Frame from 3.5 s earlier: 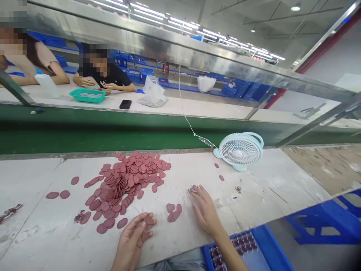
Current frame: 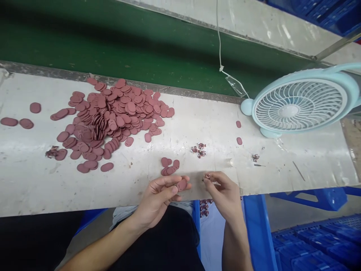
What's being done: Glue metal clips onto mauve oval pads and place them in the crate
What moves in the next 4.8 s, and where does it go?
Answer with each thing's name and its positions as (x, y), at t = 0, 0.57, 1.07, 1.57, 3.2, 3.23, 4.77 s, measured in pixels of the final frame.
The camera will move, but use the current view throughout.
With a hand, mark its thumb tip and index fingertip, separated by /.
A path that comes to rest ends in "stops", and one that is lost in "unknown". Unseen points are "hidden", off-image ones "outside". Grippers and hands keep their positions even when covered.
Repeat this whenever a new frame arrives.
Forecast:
mauve oval pad: (182, 184) (188, 190) (189, 190) (190, 191) (212, 209) (212, 209) hidden
metal clip: (207, 178) (191, 189) (192, 189) (192, 189) (212, 209) (212, 209) hidden
mauve oval pad: hidden hidden hidden hidden (163, 157) (163, 157) (196, 199)
left hand: (179, 187)/(182, 179) (182, 196)/(183, 188) (184, 195)/(185, 197) (185, 195)/(187, 197) (166, 164)/(164, 149) (166, 164)/(164, 149) (193, 200)/(198, 189)
right hand: (206, 180)/(205, 177) (193, 195)/(190, 189) (194, 194)/(191, 189) (194, 193)/(192, 189) (211, 207)/(212, 205) (211, 206)/(212, 205) unknown

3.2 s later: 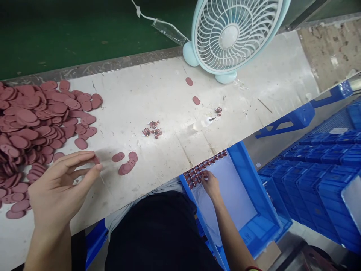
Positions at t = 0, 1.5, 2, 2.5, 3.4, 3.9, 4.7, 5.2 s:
mauve oval pad: (96, 160) (125, 195) (122, 196) (120, 197) (102, 200) (107, 198) (117, 200) (120, 197)
metal clip: (157, 133) (157, 133) (157, 133) (157, 133) (154, 133) (146, 210) (138, 190) (138, 188)
left hand: (104, 166)/(94, 152) (137, 193)/(146, 177) (136, 192)/(144, 177) (135, 193)/(142, 178) (116, 194)/(123, 180) (126, 194)/(131, 179) (135, 198)/(135, 202) (136, 197)/(137, 202)

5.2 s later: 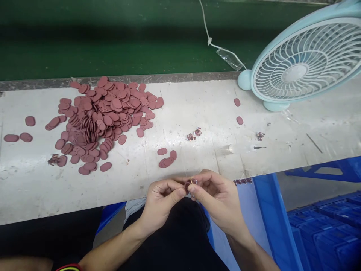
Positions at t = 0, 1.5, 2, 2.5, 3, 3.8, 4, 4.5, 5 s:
translucent glue bottle: (235, 149) (235, 149) (235, 149) (235, 149) (235, 149) (235, 149) (235, 149) (235, 151) (230, 193)
mauve oval pad: (189, 186) (229, 196) (229, 194) (224, 195) (224, 195) (228, 191) (228, 191) hidden hidden
metal clip: (191, 184) (229, 196) (229, 194) (224, 195) (224, 195) (228, 191) (228, 191) hidden hidden
mauve oval pad: (162, 151) (154, 151) (153, 153) (152, 152) (151, 153) (153, 157) (171, 172) (184, 183) (185, 186)
left hand: (184, 191)/(186, 195) (149, 151)/(154, 142) (150, 153)/(151, 143) (149, 152)/(148, 143) (148, 152)/(148, 144) (150, 157)/(149, 150) (166, 172)/(168, 168) (181, 184)/(186, 175) (182, 189)/(185, 177)
right hand: (190, 187)/(191, 183) (225, 193)/(227, 190) (224, 191)/(227, 189) (221, 195)/(223, 194) (218, 194)/(220, 193) (236, 190)/(237, 195) (257, 190)/(248, 193) (253, 148)/(238, 146) (216, 193)/(215, 178)

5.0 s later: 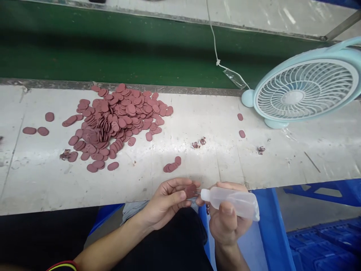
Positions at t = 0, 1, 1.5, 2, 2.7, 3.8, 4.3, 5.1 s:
translucent glue bottle: (232, 202) (235, 209) (244, 176) (233, 159) stops
mauve oval pad: (191, 191) (190, 189) (188, 187) (176, 182) (173, 179) (184, 188) (186, 189) (188, 186)
metal clip: (202, 141) (202, 141) (202, 141) (202, 141) (209, 152) (189, 186) (189, 187) (191, 184)
left hand: (187, 193)/(191, 183) (188, 191)/(191, 181) (185, 189)/(189, 180) (173, 183)/(177, 175) (169, 180)/(174, 172) (181, 196)/(179, 185) (184, 196)/(182, 197) (184, 192)/(185, 194)
right hand: (221, 199)/(220, 185) (224, 206)/(224, 189) (254, 175)/(237, 167) (223, 158)/(216, 151) (209, 154)/(209, 153) (189, 194)/(187, 187) (191, 196)/(188, 188) (192, 189)/(190, 185)

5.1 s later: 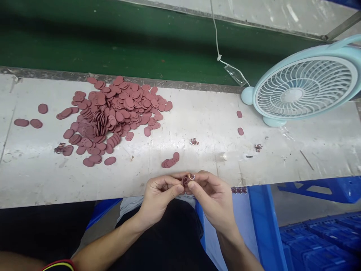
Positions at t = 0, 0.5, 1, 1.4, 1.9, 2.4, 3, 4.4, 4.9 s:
translucent glue bottle: (230, 157) (230, 157) (230, 157) (230, 157) (230, 157) (230, 157) (235, 159) (229, 196) (231, 199)
mauve oval pad: (187, 181) (214, 182) (234, 214) (218, 208) (219, 208) hidden hidden hidden hidden
metal clip: (189, 179) (219, 181) (235, 212) (219, 208) (220, 208) hidden hidden hidden hidden
mauve oval pad: hidden hidden hidden hidden (171, 158) (174, 165) (180, 178) (188, 186) (187, 185)
left hand: (183, 187)/(183, 189) (176, 172)/(179, 166) (174, 162)/(174, 153) (177, 162)/(176, 157) (175, 160)/(172, 156) (169, 169)/(171, 164) (177, 177)/(181, 172) (185, 188)/(187, 178) (185, 189)/(188, 179)
right hand: (191, 184)/(189, 180) (221, 184)/(220, 180) (236, 215)/(234, 213) (219, 210)/(219, 207) (217, 205)/(218, 204) (237, 201)/(236, 200) (246, 156)/(234, 152) (215, 191)/(216, 178) unknown

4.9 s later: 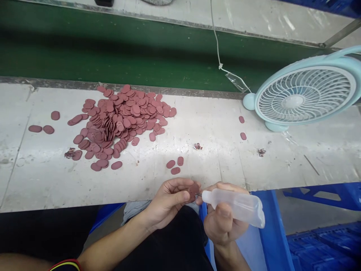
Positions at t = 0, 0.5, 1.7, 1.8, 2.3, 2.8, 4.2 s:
translucent glue bottle: (238, 205) (241, 208) hidden hidden (228, 158) stops
mauve oval pad: (193, 190) (192, 190) (173, 177) (171, 177) (171, 178) (178, 185) (184, 189)
metal clip: (198, 146) (198, 146) (201, 148) (198, 150) (193, 171) (187, 184) (189, 187)
left hand: (191, 194)/(193, 184) (190, 193)/(192, 183) (168, 180)/(172, 172) (167, 179)/(171, 171) (170, 180)/(172, 171) (177, 191)/(177, 179) (179, 192)/(180, 193)

